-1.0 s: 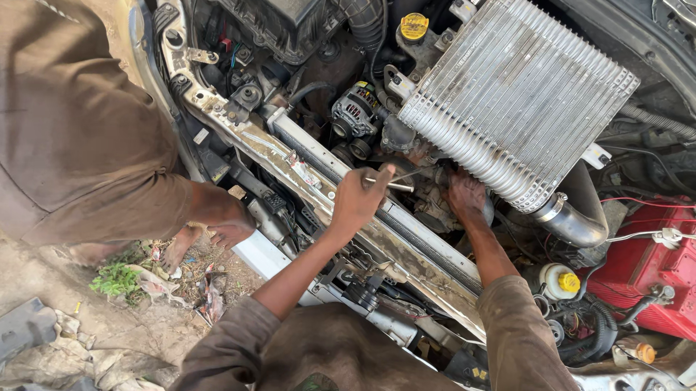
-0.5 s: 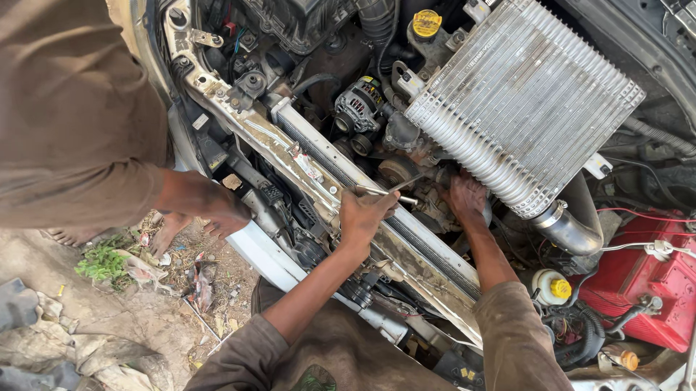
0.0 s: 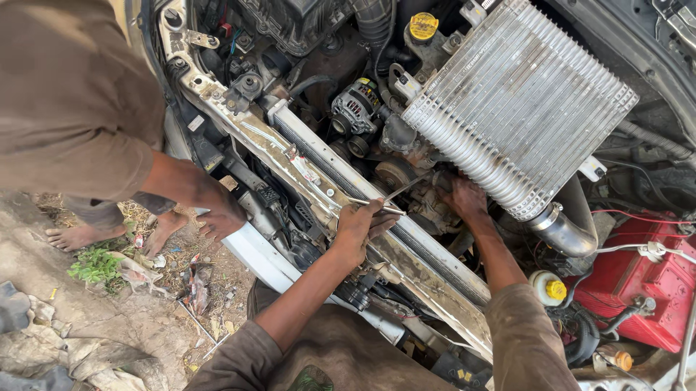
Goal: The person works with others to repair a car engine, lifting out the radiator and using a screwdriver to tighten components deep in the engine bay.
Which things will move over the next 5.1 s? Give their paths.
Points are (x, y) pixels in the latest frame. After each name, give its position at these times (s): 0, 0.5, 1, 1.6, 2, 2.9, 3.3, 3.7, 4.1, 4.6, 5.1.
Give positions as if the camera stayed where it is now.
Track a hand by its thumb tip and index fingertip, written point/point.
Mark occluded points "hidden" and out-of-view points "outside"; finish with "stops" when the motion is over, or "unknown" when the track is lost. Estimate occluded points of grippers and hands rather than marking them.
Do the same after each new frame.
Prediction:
metal T-handle socket wrench: (394, 194) (400, 201) (411, 186) (398, 179) (399, 189) (398, 178) (396, 178) (411, 180) (401, 191) (401, 194) (395, 201)
left hand: (379, 200)/(386, 207) (391, 219)/(382, 216) (385, 204)/(405, 196) (386, 189)/(390, 182) (399, 199)/(387, 190) (391, 177)/(386, 167) (397, 188)/(386, 180) (381, 194)/(401, 190) (382, 180)/(407, 171) (393, 200)/(368, 182) (394, 210)/(382, 203)
right hand: (440, 194)/(455, 179) (439, 193)/(452, 179) (436, 191)/(450, 175) (441, 187)/(455, 171) (440, 185)/(454, 168) (439, 187)/(454, 165) (442, 185)/(450, 164) (447, 182)/(449, 160) (444, 192)/(448, 170) (442, 192)/(448, 167) (438, 187)/(445, 166)

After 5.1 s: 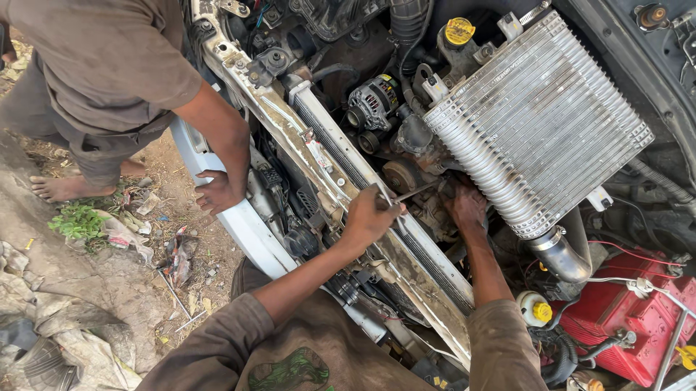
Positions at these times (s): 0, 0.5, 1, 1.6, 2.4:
metal T-handle socket wrench: (406, 197) (419, 189) (404, 196) (402, 197) (411, 193)
left hand: (403, 205)/(392, 197) (377, 210)/(394, 211) (408, 197)/(391, 178) (386, 207)/(393, 186) (387, 208)/(398, 192)

